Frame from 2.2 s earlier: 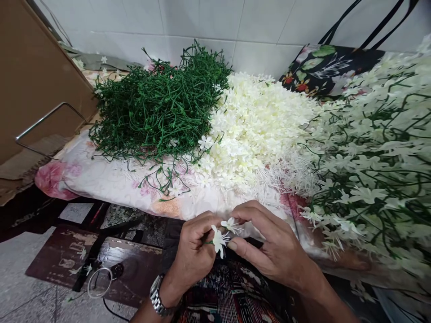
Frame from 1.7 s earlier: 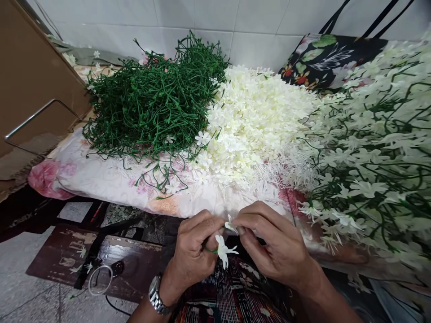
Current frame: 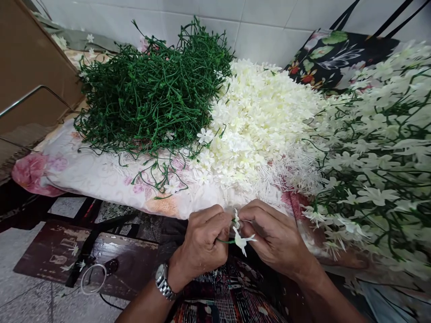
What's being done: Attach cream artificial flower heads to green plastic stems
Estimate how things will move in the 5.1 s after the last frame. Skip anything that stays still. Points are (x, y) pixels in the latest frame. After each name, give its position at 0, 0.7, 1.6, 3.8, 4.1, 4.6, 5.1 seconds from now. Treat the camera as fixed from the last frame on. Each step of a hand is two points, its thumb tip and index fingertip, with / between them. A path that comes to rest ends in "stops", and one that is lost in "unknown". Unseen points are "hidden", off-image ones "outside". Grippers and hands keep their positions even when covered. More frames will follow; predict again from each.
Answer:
green stem with cream flowers: (237, 240) (235, 236) (225, 242) hidden hidden hidden hidden
cream flower head: (236, 219) (234, 215) (238, 232) hidden hidden hidden hidden
left hand: (224, 222)/(234, 234) (226, 220)/(232, 235) (237, 234)/(236, 247) unknown
right hand: (246, 219)/(239, 226) (245, 216)/(235, 222) (249, 233)/(242, 238) unknown

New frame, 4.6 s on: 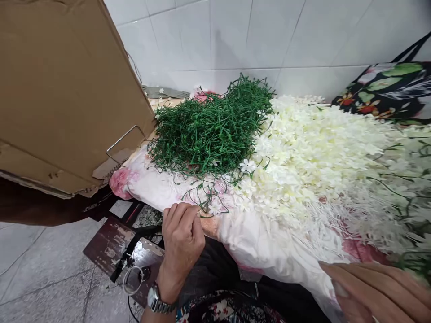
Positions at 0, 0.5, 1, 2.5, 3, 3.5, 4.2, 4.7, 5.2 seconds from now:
forked green plastic stem: (214, 212) (215, 212) (247, 235) (216, 257) (219, 235) (221, 233) (243, 241) (254, 256) (248, 262)
cream flower head: hidden hidden hidden (243, 244) (249, 236) (252, 231) (282, 245) (287, 246) (288, 255)
left hand: (195, 213)/(203, 213) (195, 219)/(206, 222) (215, 244)/(226, 237) (233, 243)/(241, 244) (241, 233)/(243, 239) (250, 230)/(247, 233) (271, 240)/(272, 248) (274, 249)/(286, 258) (278, 256)/(290, 265)

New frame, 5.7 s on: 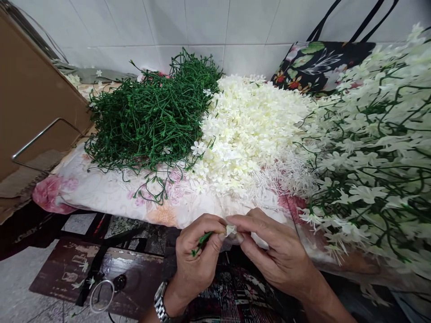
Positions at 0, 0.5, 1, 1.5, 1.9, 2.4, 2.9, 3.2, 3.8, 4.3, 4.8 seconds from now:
forked green plastic stem: (202, 241) (203, 249) (200, 241) (193, 230) (191, 223) (193, 222) (197, 228) (199, 234) (181, 220) (188, 219) (192, 229)
cream flower head: (230, 230) (230, 233) (227, 230) (222, 223) (218, 218) (217, 217) (220, 227) (222, 231) (213, 219) (218, 221) (223, 229)
left hand: (222, 233)/(230, 240) (221, 234)/(230, 240) (219, 231)/(225, 236) (216, 224)/(217, 229) (217, 217)/(212, 227) (218, 217)/(214, 223) (217, 223)/(217, 224) (221, 228)/(221, 234) (212, 216)/(206, 218) (217, 217)/(212, 218) (222, 227)/(219, 228)
right hand: (241, 233)/(227, 221) (241, 234)/(227, 227) (242, 235)/(228, 228) (234, 228)/(229, 230) (229, 219)/(222, 227) (228, 217)/(219, 225) (229, 226)/(224, 231) (230, 229)/(225, 233) (241, 216)/(236, 217) (263, 211)/(257, 202) (232, 230)/(228, 232)

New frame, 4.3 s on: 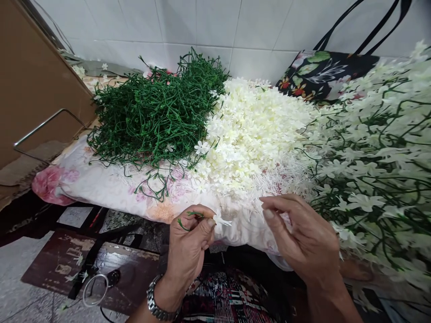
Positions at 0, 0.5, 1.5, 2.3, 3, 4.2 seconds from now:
forked green plastic stem: (189, 216) (193, 227) (207, 236) (219, 249) (225, 248) (230, 249)
cream flower head: (220, 220) (224, 228) (235, 230) (234, 236) (231, 232) (229, 231)
left hand: (219, 216)/(213, 217) (223, 226)/(219, 227) (218, 225)/(230, 222) (217, 236)/(231, 231) (216, 236)/(223, 251) (216, 234)/(225, 249)
right hand: (264, 212)/(258, 204) (233, 230)/(228, 231) (244, 229)/(241, 238) (244, 235)/(240, 245) (241, 231)/(234, 235) (234, 232)/(232, 238)

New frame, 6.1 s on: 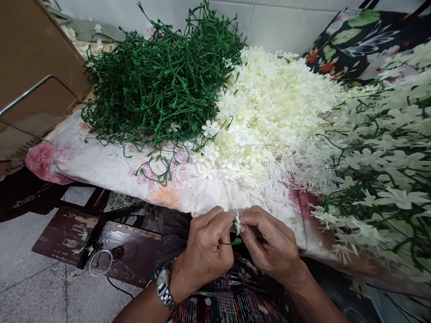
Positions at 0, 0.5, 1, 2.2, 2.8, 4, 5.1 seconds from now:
forked green plastic stem: (234, 236) (235, 236) (212, 231) (222, 237) (231, 235) (207, 227) (214, 226)
left hand: (222, 224)/(232, 240) (223, 223)/(230, 243) (228, 220)/(227, 241) (228, 225)/(229, 246) (231, 222)/(232, 241) (228, 221)/(232, 232) (233, 219)/(238, 234)

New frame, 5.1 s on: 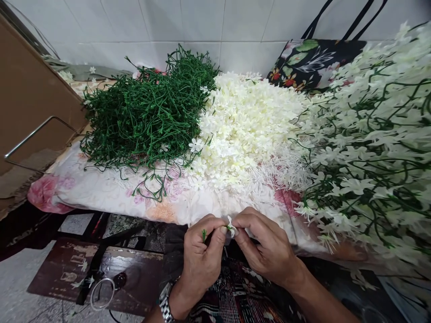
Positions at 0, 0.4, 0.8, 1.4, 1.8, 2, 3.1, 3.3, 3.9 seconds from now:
forked green plastic stem: (207, 234) (207, 231) (208, 232) (195, 235) (203, 235) (205, 231) (225, 233) (228, 230) (223, 233)
cream flower head: (230, 226) (230, 223) (230, 226) (224, 236) (226, 228) (228, 225) (243, 256) (247, 264) (234, 248)
left hand: (223, 225)/(229, 239) (224, 222)/(229, 234) (226, 224)/(230, 238) (221, 231)/(223, 243) (223, 226)/(228, 241) (224, 223)/(229, 232) (227, 233)/(232, 214) (227, 232)/(233, 227) (217, 227)/(227, 232)
right hand: (237, 227)/(234, 231) (236, 224)/(232, 227) (237, 226)/(231, 230) (237, 242)/(228, 238) (236, 230)/(228, 235) (236, 224)/(231, 230) (243, 240)/(232, 233) (238, 233)/(231, 237) (250, 203)/(249, 211)

